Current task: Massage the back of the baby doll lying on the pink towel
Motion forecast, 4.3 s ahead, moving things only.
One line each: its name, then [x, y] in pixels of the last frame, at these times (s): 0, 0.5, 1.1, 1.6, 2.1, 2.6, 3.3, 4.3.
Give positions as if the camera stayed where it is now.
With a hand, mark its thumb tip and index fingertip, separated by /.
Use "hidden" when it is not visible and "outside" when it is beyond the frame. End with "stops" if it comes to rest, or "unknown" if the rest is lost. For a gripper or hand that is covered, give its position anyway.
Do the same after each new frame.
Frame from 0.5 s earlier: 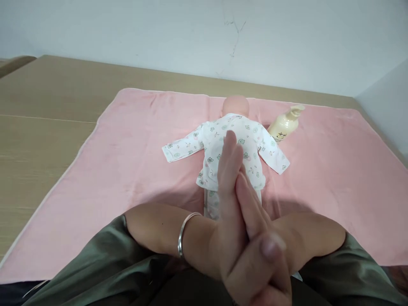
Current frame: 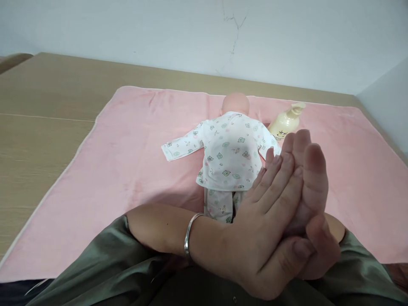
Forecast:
left hand: [314, 243]/[303, 169] [282, 157]/[276, 128] [269, 148]/[278, 123] [260, 143]/[267, 121] [277, 174]/[296, 132] [231, 135]/[236, 136] [225, 135]/[228, 125] [227, 129]/[228, 117]
right hand: [331, 215]/[337, 130] [268, 179]/[257, 143] [267, 133]/[256, 106] [255, 182]/[259, 133] [282, 156]/[257, 101] [220, 131]/[218, 115] [230, 141]/[225, 128] [234, 139]/[232, 125]

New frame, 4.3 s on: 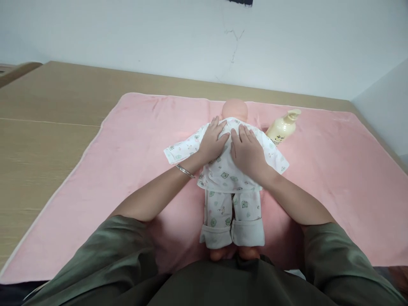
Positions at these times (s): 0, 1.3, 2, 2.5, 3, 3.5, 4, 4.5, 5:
left hand: [227, 134]/[228, 122] [233, 144]/[232, 130] [232, 142]/[235, 131] [230, 140]/[229, 125] [229, 135]/[229, 127] [227, 134]/[227, 123] [231, 140]/[235, 128] [232, 139]/[227, 127] [231, 134]/[229, 127]
right hand: [234, 143]/[232, 130] [237, 134]/[241, 122] [237, 137]/[239, 123] [237, 139]/[237, 127] [234, 145]/[232, 130] [234, 144]/[234, 131] [237, 138]/[238, 125] [237, 137]/[238, 126] [237, 139]/[236, 136]

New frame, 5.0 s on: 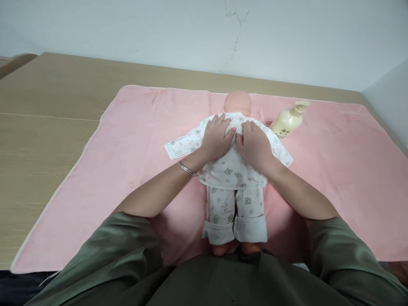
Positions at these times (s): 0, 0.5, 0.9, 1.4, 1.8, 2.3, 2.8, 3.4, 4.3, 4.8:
left hand: [233, 129]/[231, 121] [233, 136]/[232, 128] [232, 134]/[230, 124] [234, 135]/[230, 122] [235, 138]/[232, 124] [235, 137]/[232, 123] [234, 138]/[230, 123] [235, 136]/[231, 122] [235, 141]/[234, 127] [232, 129]/[230, 118]
right hand: [239, 134]/[238, 130] [240, 134]/[240, 125] [239, 133]/[240, 125] [240, 132]/[241, 122] [240, 133]/[241, 122] [240, 132]/[241, 122] [241, 136]/[242, 125] [240, 133]/[243, 120] [240, 132]/[240, 120] [238, 139]/[237, 127]

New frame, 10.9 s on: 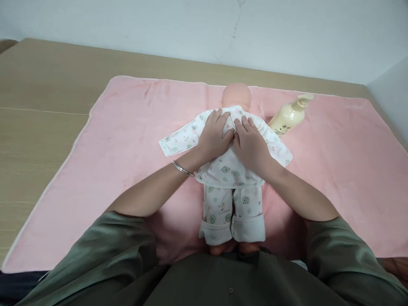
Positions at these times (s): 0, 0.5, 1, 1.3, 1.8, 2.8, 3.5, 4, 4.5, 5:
right hand: [237, 135]/[235, 121] [237, 129]/[235, 114] [238, 131]/[239, 116] [238, 129]/[244, 115] [236, 137]/[240, 121] [237, 131]/[237, 115] [236, 133]/[240, 113] [236, 133]/[236, 118] stops

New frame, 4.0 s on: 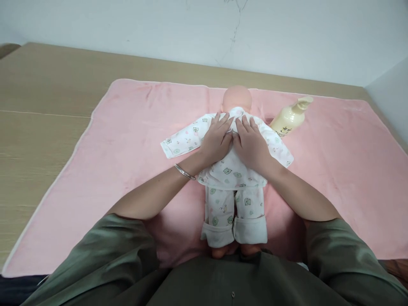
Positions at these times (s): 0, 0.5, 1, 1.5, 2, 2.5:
left hand: [232, 131]/[235, 118] [231, 131]/[231, 117] stops

